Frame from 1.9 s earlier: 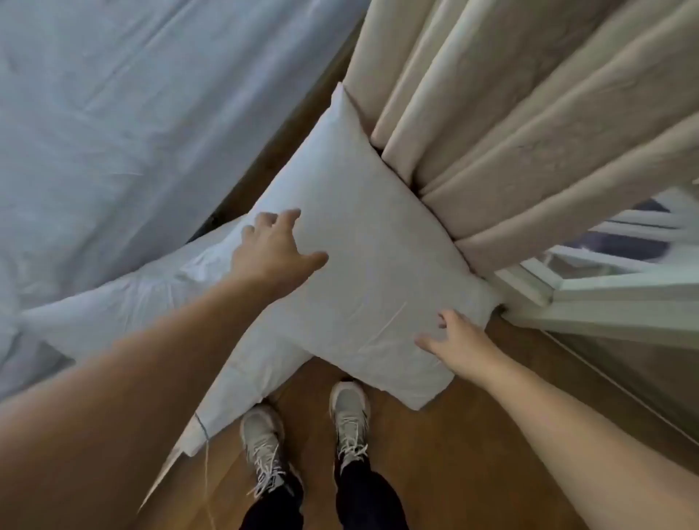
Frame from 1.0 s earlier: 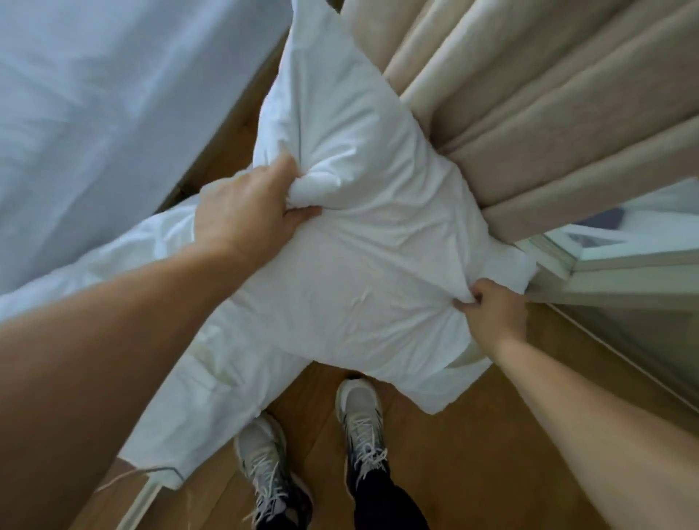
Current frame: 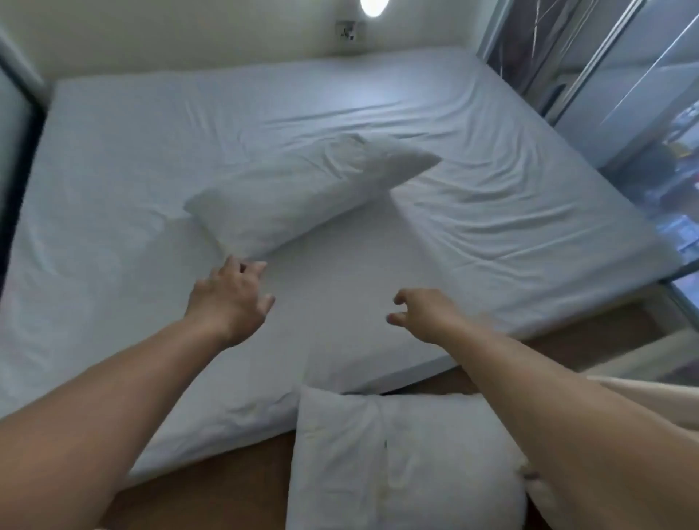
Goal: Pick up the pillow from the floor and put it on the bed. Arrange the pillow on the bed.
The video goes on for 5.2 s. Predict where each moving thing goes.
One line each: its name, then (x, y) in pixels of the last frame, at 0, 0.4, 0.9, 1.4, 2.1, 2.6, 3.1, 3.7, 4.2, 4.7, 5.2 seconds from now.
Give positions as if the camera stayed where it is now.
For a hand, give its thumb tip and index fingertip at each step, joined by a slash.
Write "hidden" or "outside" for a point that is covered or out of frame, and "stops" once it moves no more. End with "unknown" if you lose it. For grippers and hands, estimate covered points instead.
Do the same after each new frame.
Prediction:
white pillow: (404, 464) (404, 464) (392, 481) (307, 264) (292, 198) (309, 240) (311, 181) (166, 117) (166, 117) (166, 117) (157, 113)
left hand: (274, 292)/(262, 260) (375, 441)/(379, 397) (372, 464)/(385, 439) (254, 229)/(250, 175) (269, 209)/(254, 171) (306, 202)/(292, 163) (250, 103)/(247, 104) (86, 14)/outside (122, 36)/(109, 26) (123, 101)/(111, 97) (143, 120)/(125, 120)
right hand: (387, 314)/(398, 299) (444, 459)/(440, 401) (415, 459)/(421, 450) (337, 203)/(335, 186) (307, 209)/(297, 167) (348, 205)/(383, 238) (326, 118)/(349, 136) (172, 18)/(199, 31) (221, 50)/(235, 60) (183, 95)/(210, 102) (186, 115)/(214, 128)

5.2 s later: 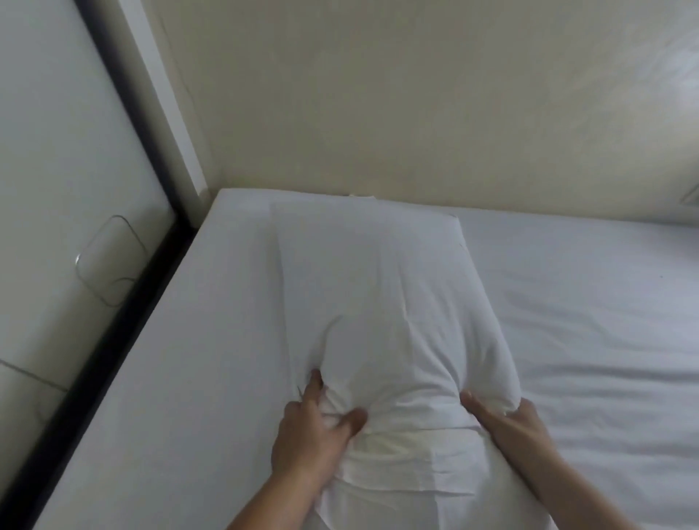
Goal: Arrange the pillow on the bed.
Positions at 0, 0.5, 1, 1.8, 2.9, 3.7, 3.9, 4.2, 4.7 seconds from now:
white pillow: (399, 382) (390, 205) (401, 360) (325, 408) (343, 409) (333, 432) (351, 385) (353, 383) (281, 390)
left hand: (367, 406)/(319, 367) (617, 150)/(519, 64) (280, 420)/(237, 402) (174, 356)/(136, 348) (227, 328)/(235, 325) (220, 339)/(184, 338) (261, 289)/(235, 270) (251, 386)/(253, 401) (148, 404)/(154, 420)
right hand: (459, 397)/(485, 406) (390, 390)/(384, 386) (517, 398)/(524, 412) outside (500, 368)/(506, 374) (430, 359)/(460, 380) (450, 376)/(470, 402) (433, 367)/(445, 389) (382, 370)/(402, 386)

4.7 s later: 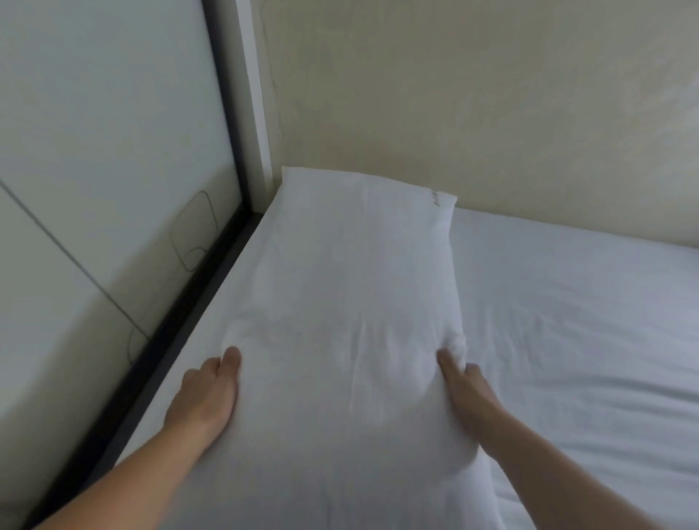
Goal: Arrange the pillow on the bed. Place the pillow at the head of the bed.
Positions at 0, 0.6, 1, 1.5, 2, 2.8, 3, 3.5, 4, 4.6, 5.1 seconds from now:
left hand: (236, 347)/(231, 366) (317, 324)/(298, 277) (287, 400)/(255, 359) outside outside unknown
right hand: (440, 348)/(452, 369) (410, 376)/(436, 331) (515, 471)/(529, 426) outside unknown

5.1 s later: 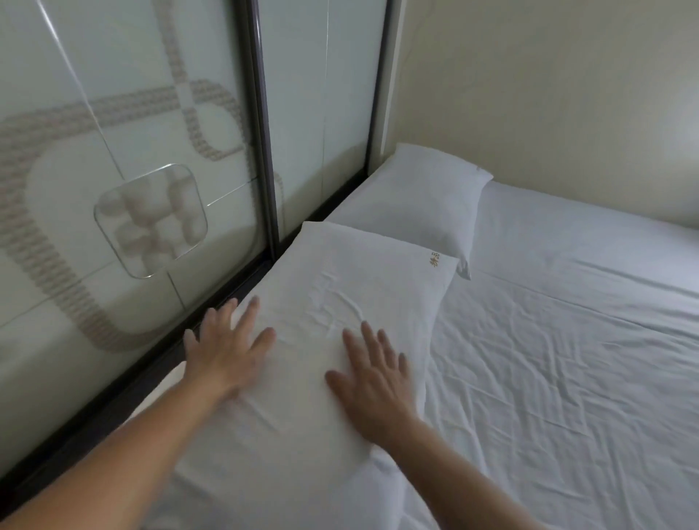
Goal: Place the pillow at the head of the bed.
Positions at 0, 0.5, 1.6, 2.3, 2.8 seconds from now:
white pillow: (306, 377) (315, 359) (318, 391) (298, 391) (298, 391)
left hand: (268, 331)/(251, 301) (257, 359)/(213, 345) (253, 371)/(205, 357) (317, 345)/(307, 325) (322, 377)/(318, 359)
right hand: (331, 370)/(348, 327) (384, 370)/(400, 369) (411, 306)/(447, 301) (336, 355)/(343, 316) (348, 369)/(348, 352)

